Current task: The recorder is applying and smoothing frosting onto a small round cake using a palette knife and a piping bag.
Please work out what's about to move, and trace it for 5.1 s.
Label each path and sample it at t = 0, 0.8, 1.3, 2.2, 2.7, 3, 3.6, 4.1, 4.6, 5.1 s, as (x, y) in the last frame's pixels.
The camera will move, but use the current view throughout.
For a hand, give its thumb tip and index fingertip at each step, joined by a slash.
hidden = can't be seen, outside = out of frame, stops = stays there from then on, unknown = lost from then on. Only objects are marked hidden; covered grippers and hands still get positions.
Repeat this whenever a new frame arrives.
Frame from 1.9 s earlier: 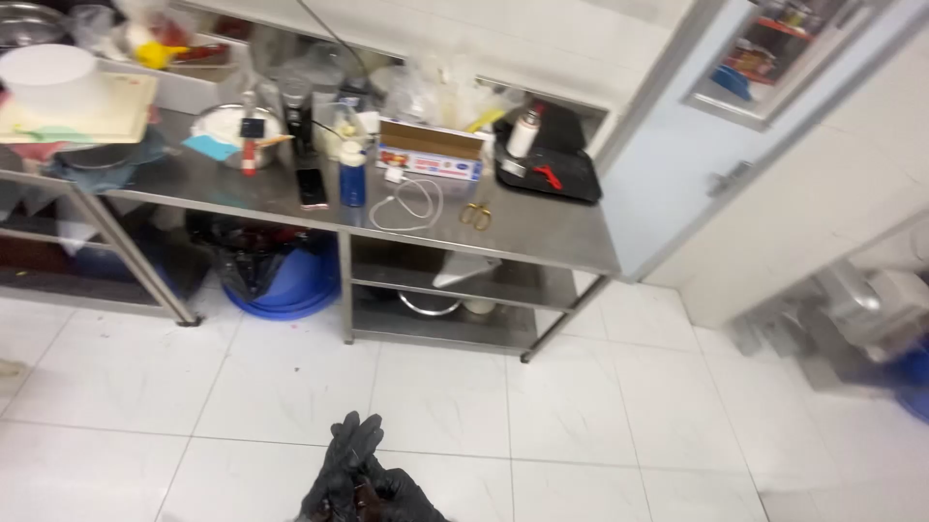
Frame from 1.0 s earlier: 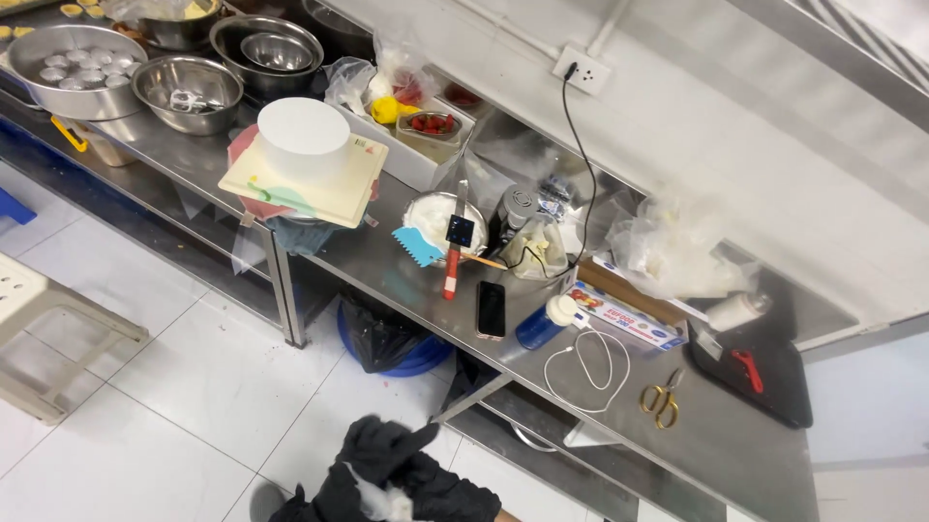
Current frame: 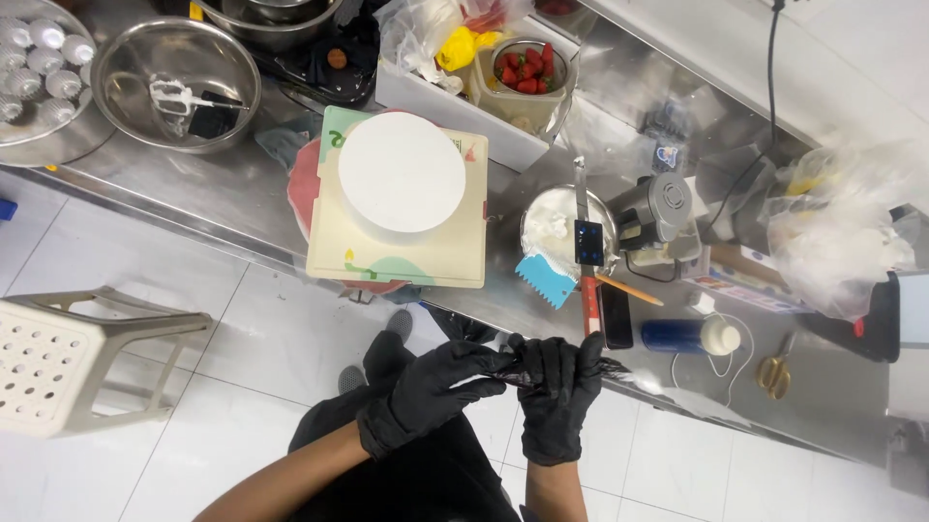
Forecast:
white frosted cake on square board: (402, 180) (395, 206) (405, 230) (404, 222) (405, 220) (408, 233) (404, 228) (403, 234) (402, 234) (401, 225)
piping bag of dark chocolate: (552, 371) (529, 250) (502, 268) (497, 268) (488, 274) (487, 279) stops
cake turntable with pink mat: (370, 215) (378, 203) (388, 211) (388, 208) (381, 200) (385, 215) (382, 209) (381, 219) (382, 219) (379, 203)
left hand: (490, 397)/(501, 368) (346, 310)/(350, 302) (269, 274)/(318, 287) (325, 291)/(311, 285) (295, 254)/(326, 263) (292, 271)/(318, 282) (287, 260)/(328, 276) (294, 282)/(327, 290) (279, 278)/(311, 296) (273, 256)/(318, 273)
right hand: (603, 341)/(571, 387) (578, 202)/(551, 244) (554, 229)/(526, 265) (553, 242)/(514, 274) (539, 252)/(498, 283) (533, 259)/(493, 288) (525, 256)/(487, 292) (525, 262)/(487, 293) stops

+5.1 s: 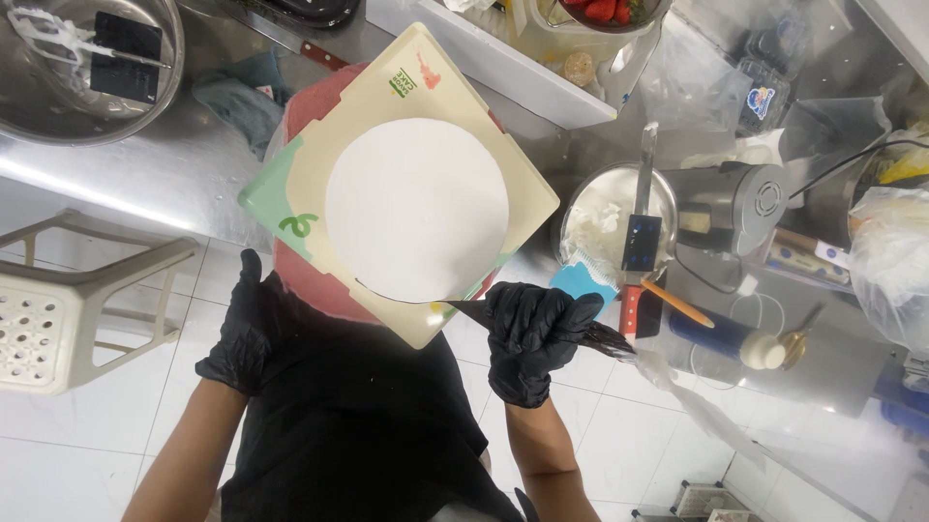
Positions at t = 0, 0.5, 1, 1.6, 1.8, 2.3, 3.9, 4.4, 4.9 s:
white frosted cake on square board: (415, 207) (412, 210) (408, 212) (402, 214) stops
piping bag of dark chocolate: (531, 320) (533, 319) (534, 319) (534, 318) (536, 317) (538, 315) (543, 311) stops
left hand: (249, 249)/(310, 252) (261, 254)/(305, 258) (259, 256)/(315, 259) (320, 273)/(315, 246) (263, 256)/(305, 257) (270, 265)/(310, 271) (236, 256)/(289, 261) (292, 279)/(265, 250) (255, 258)/(307, 263)
right hand: (595, 302)/(541, 341) (597, 302)/(542, 339) (598, 301)/(541, 340) (600, 301)/(544, 337) (601, 300)/(547, 336) (605, 298)/(550, 334) (607, 292)/(554, 331) (610, 292)/(550, 334) (611, 287)/(554, 327)

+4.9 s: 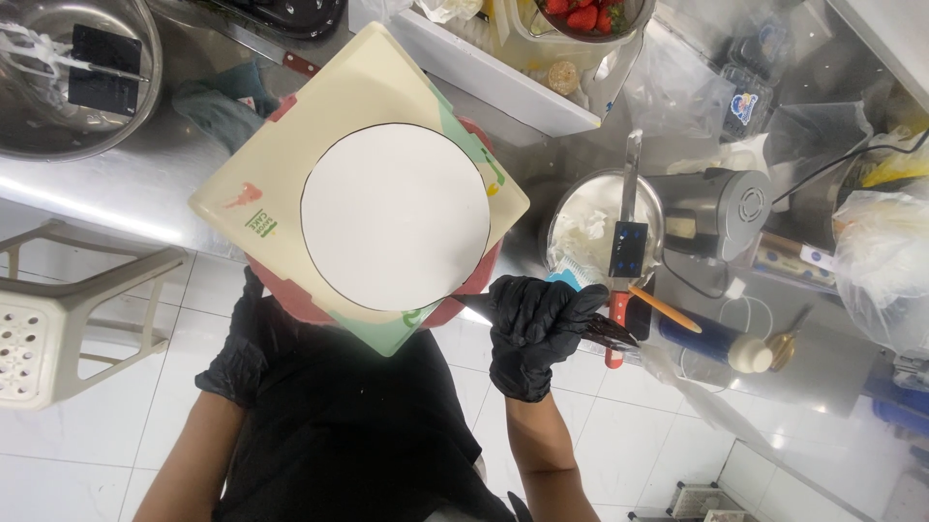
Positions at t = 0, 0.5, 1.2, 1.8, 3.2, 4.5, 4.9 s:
white frosted cake on square board: (392, 215) (396, 214) (417, 189) (378, 169) (400, 213) (391, 195) (397, 185)
piping bag of dark chocolate: (537, 315) (539, 315) (654, 301) (642, 326) (593, 326) (576, 352) (560, 315)
left hand: (247, 266)/(300, 270) (237, 263)/(280, 288) (251, 241)/(311, 245) (310, 241)/(339, 238) (338, 305)/(339, 281) (298, 297)/(301, 272) (311, 295)/(310, 269)
right hand: (600, 294)/(544, 335) (605, 297)/(552, 335) (695, 291)/(684, 282) (712, 315)/(685, 326) (676, 291)/(638, 334) (605, 328)/(571, 347) (590, 296)/(553, 309)

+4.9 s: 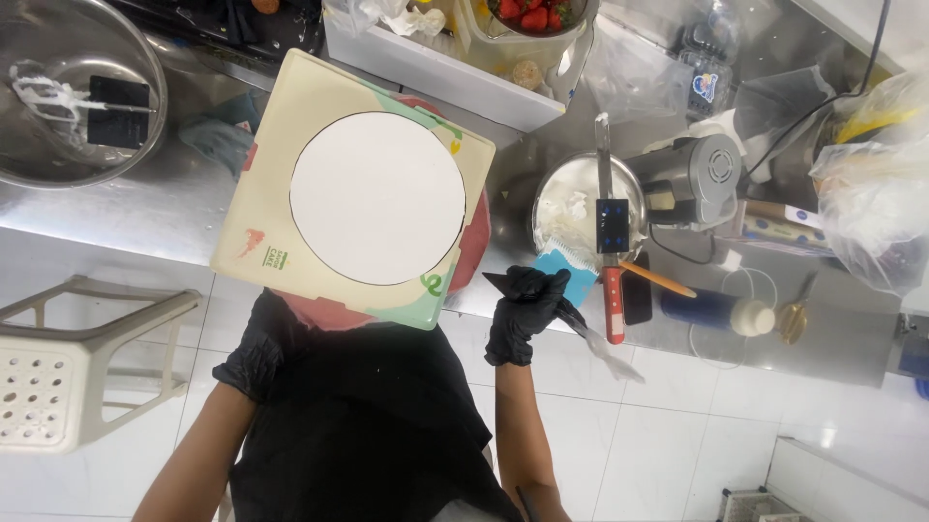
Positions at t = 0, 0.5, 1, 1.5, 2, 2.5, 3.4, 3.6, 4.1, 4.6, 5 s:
white frosted cake on square board: (374, 197) (373, 211) (386, 221) (383, 220) (381, 220) (380, 221) (376, 223) stops
piping bag of dark chocolate: (543, 299) (489, 321) (480, 315) (476, 313) (476, 311) (475, 311) (483, 312) (487, 311) (494, 309) (499, 306) (506, 302)
cake turntable with pink mat: (369, 212) (356, 219) (365, 224) (362, 222) (360, 221) stops
left hand: (302, 311)/(300, 287) (315, 314)/(309, 291) (316, 322)/(309, 302) (309, 319)/(304, 300) (272, 325)/(272, 306) (303, 306)/(307, 290) (311, 313)/(309, 298) (311, 314)/(307, 297) (313, 316)/(307, 291) (317, 318)/(308, 285) (305, 320)/(296, 288)
right hand: (569, 277)/(535, 295) (544, 295)/(503, 339) (527, 290)/(489, 328) (524, 290)/(484, 333) (525, 287)/(483, 333) (520, 287)/(480, 332) (533, 288)/(488, 331) (537, 287)/(491, 332) (542, 288)/(497, 323) (550, 286)/(506, 321) (557, 281)/(512, 315)

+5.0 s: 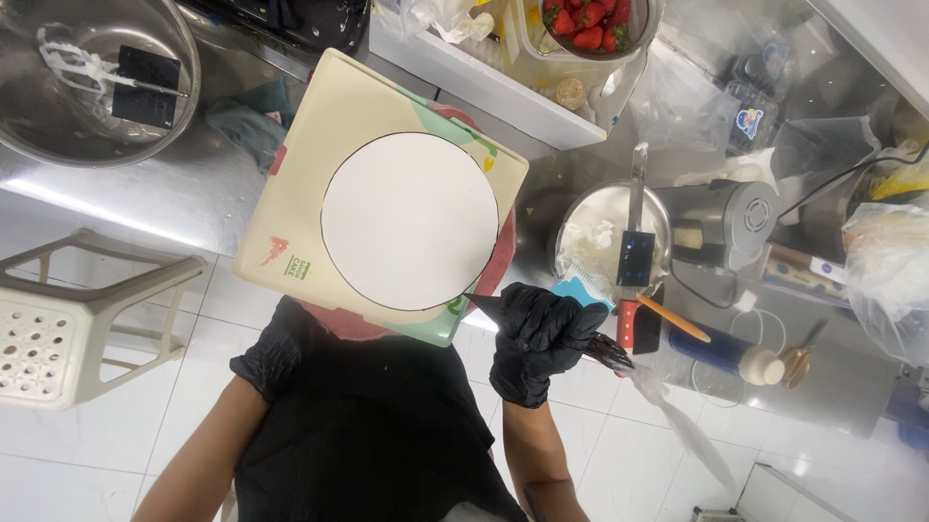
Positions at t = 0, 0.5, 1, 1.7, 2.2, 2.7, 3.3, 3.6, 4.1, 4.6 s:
white frosted cake on square board: (406, 220) (404, 221) (391, 212) (396, 199) (404, 167) (413, 162) (409, 159) (404, 162) (438, 147) (471, 152)
piping bag of dark chocolate: (544, 325) (602, 314) (614, 346) (526, 324) (566, 286) (572, 283) (571, 286) (567, 290) (565, 278) (557, 264)
left hand: (332, 309)/(326, 277) (322, 302)/(318, 273) (290, 266)/(317, 259) (261, 307)/(277, 287) (305, 320)/(315, 291) (298, 314)/(313, 289) (290, 307)/(306, 280) (310, 322)/(324, 293) (333, 330)/(345, 289) (339, 353)/(351, 316)
right hand: (600, 311)/(549, 339) (693, 319)/(630, 342) (690, 339)/(653, 358) (525, 303)/(499, 307) (549, 268)/(541, 260) (565, 260)/(554, 256) (563, 264)/(555, 257) (559, 268)/(551, 264) (567, 251)/(553, 247) (564, 236)/(549, 227)

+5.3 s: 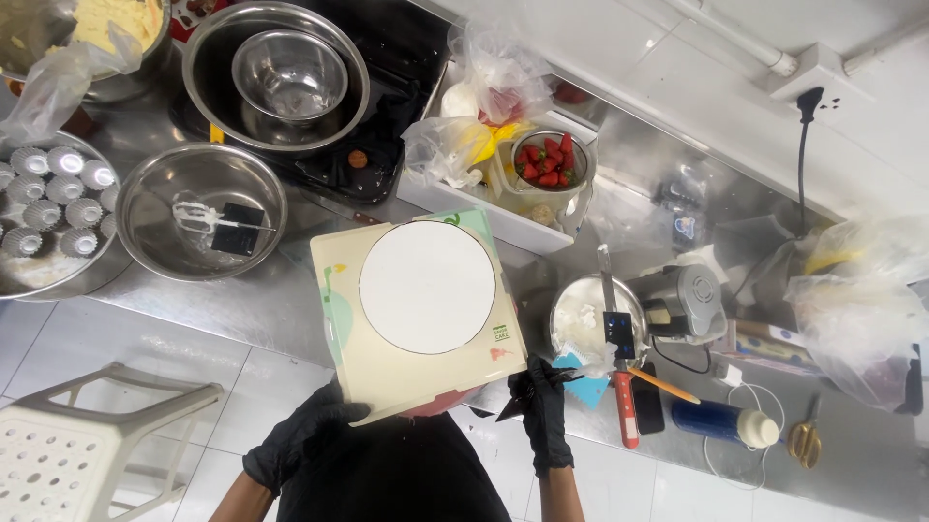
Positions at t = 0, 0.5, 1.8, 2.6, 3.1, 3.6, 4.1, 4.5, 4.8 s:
white frosted cake on square board: (424, 291) (421, 300) (433, 307) (436, 334) (425, 333) (430, 329) (421, 331) (418, 344) (418, 342)
piping bag of dark chocolate: (534, 391) (528, 401) (542, 419) (551, 415) (560, 408) (565, 411) (565, 416) (538, 412) (529, 416)
left hand: (361, 409)/(365, 390) (348, 413)/(351, 413) (298, 350)/(331, 354) (313, 357)/(345, 374) (318, 385)/(310, 386) (322, 370)/(315, 363) (310, 358)/(326, 365) (344, 386)/(340, 364) (352, 402)/(354, 379)
right hand: (533, 361)/(522, 366) (524, 371)/(511, 380) (557, 384)/(545, 413) (574, 380)/(560, 406) (586, 369)/(576, 404) (599, 374)/(587, 411) (612, 380)/(591, 419) (595, 383)/(567, 424) (584, 396)/(550, 433)

